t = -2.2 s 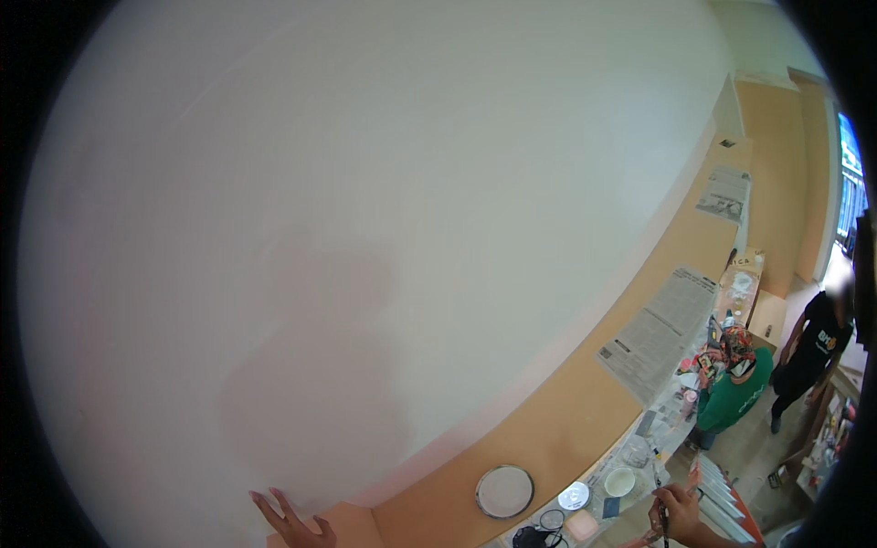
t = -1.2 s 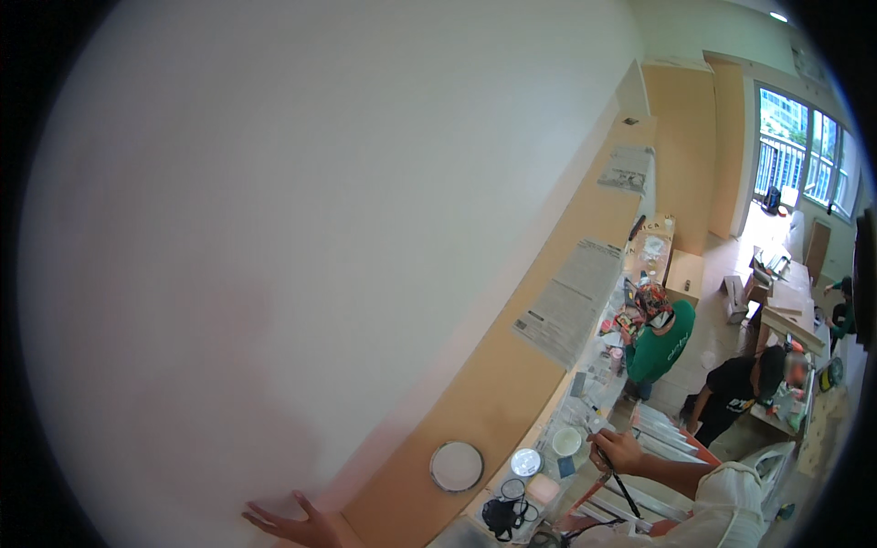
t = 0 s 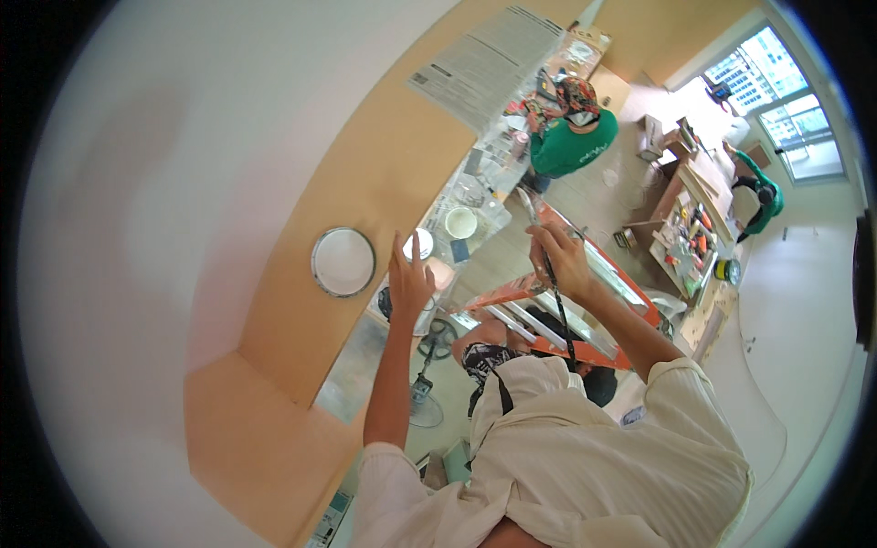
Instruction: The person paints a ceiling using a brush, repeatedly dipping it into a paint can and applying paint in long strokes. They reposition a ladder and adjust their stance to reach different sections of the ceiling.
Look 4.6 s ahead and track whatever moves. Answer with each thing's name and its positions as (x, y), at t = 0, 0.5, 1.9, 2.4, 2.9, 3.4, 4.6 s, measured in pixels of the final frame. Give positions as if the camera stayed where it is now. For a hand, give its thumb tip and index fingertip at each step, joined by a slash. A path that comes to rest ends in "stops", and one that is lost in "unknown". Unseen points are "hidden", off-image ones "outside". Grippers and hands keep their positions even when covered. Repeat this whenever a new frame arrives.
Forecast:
long black-handled paintbrush: (551, 274) (623, 266) (592, 280) (587, 284) (568, 284) (567, 287) (579, 285)
left hand: (425, 269)/(414, 233) (414, 238)/(414, 208) (477, 241)/(463, 212) (574, 249)/(558, 238) (562, 251)/(546, 244) (559, 252)/(542, 250) (568, 255)/(550, 240)
right hand: (536, 260)/(530, 231) (621, 227)/(611, 235) (585, 249)/(587, 261) (576, 257)/(580, 264) (566, 261)/(569, 274) (561, 264)/(567, 271) (576, 261)/(578, 270)

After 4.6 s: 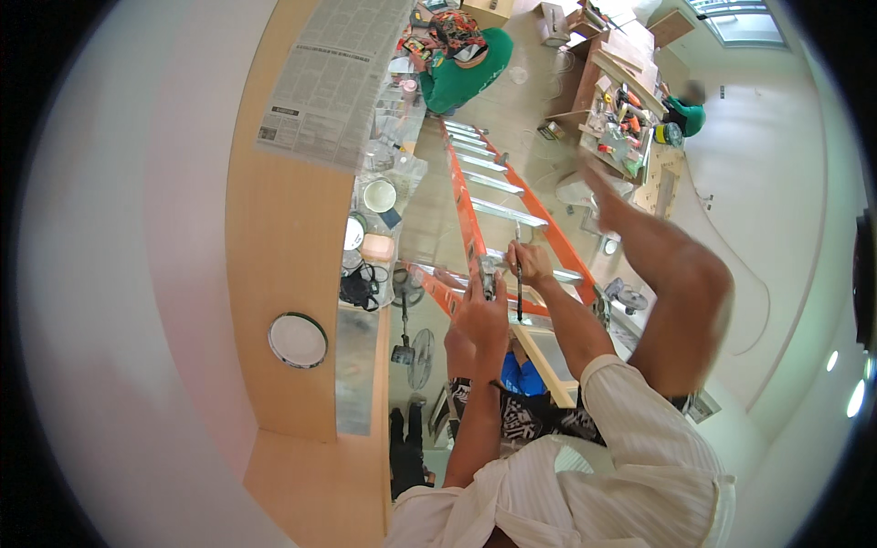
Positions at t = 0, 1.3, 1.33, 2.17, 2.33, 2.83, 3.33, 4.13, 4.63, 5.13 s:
long black-handled paintbrush: (519, 271) (497, 201) (493, 194) (514, 247) (507, 239) (463, 216) (387, 254) (293, 290) (306, 295) (297, 283)
left hand: (499, 277)/(476, 264) (500, 274)/(479, 275) (499, 274)/(478, 274) (503, 269)/(485, 267) (503, 275)/(485, 267) (446, 250)/(417, 242) (479, 260)/(454, 264) (498, 253)/(482, 249) (502, 255)/(483, 247) (504, 257)/(484, 248)
right hand: (510, 249)/(514, 255) (456, 164)/(453, 170) (455, 159)/(452, 165) (478, 245)/(473, 244) (473, 243)/(470, 241) (451, 223)/(443, 220) (353, 259)/(357, 269) (298, 319)/(297, 314) (306, 315)/(299, 317) (293, 310)/(292, 307)

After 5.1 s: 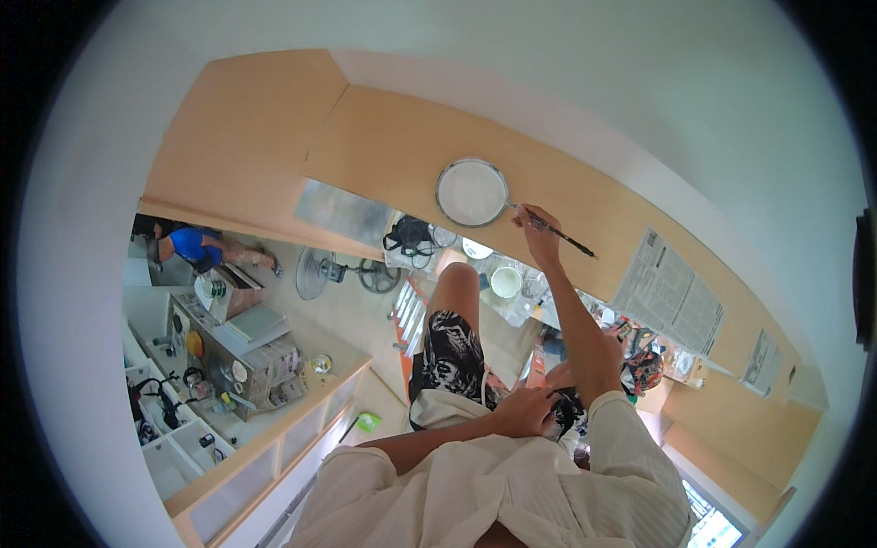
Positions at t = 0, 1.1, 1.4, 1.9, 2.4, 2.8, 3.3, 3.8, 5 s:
left hand: (551, 418)/(553, 401) (543, 239)/(542, 227) (555, 259)/(549, 222) (554, 269)/(549, 221) (546, 267)/(542, 218) unknown

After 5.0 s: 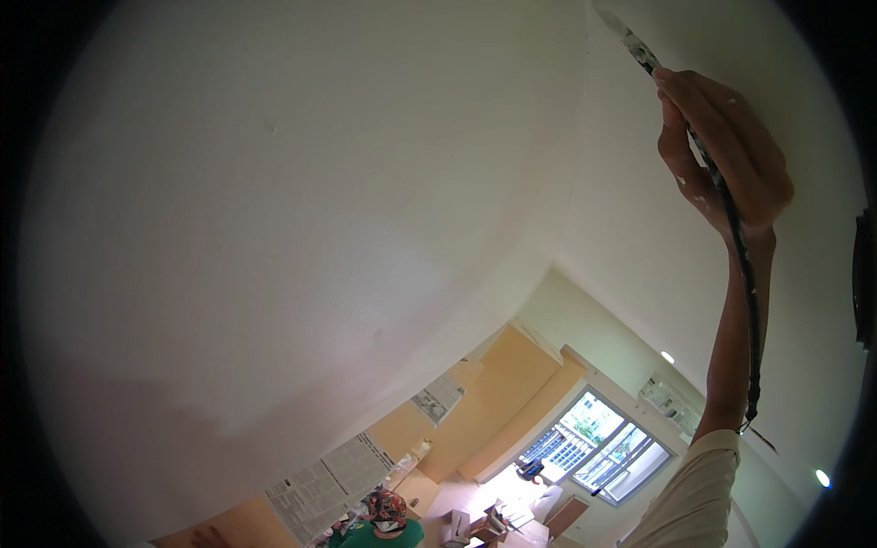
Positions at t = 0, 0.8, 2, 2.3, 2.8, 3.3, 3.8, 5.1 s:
long black-handled paintbrush: (710, 164) (704, 180) (698, 187) (697, 196) (697, 180) (699, 181) (698, 191) (678, 201)
right hand: (658, 119)/(652, 79) (665, 128)/(647, 93) (661, 135)/(644, 101) (664, 146)/(640, 112) (653, 134)/(645, 97) (654, 131)/(646, 95) (659, 143)/(640, 105) (650, 150)/(636, 121)

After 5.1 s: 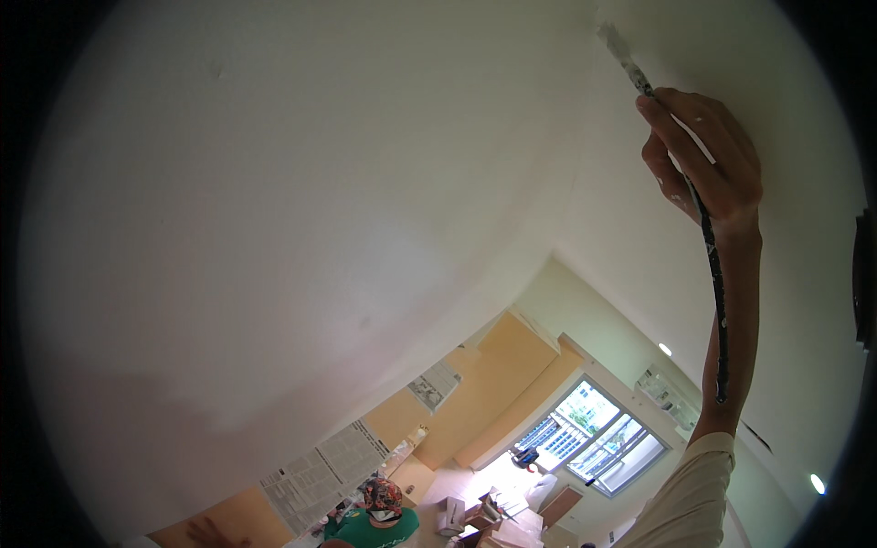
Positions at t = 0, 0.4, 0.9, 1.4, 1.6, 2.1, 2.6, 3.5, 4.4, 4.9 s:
long black-handled paintbrush: (692, 189) (690, 194) (685, 199) (682, 194) (675, 204) (677, 201) (668, 216) outside (187, 522) (187, 503)
right hand: (662, 134)/(650, 101) (659, 143)/(646, 116) (657, 152)/(643, 124) (653, 153)/(643, 118) (646, 161)/(638, 131) (652, 157)/(637, 126) (639, 172)/(631, 149) outside (169, 533)/(166, 528) (168, 514)/(169, 515)

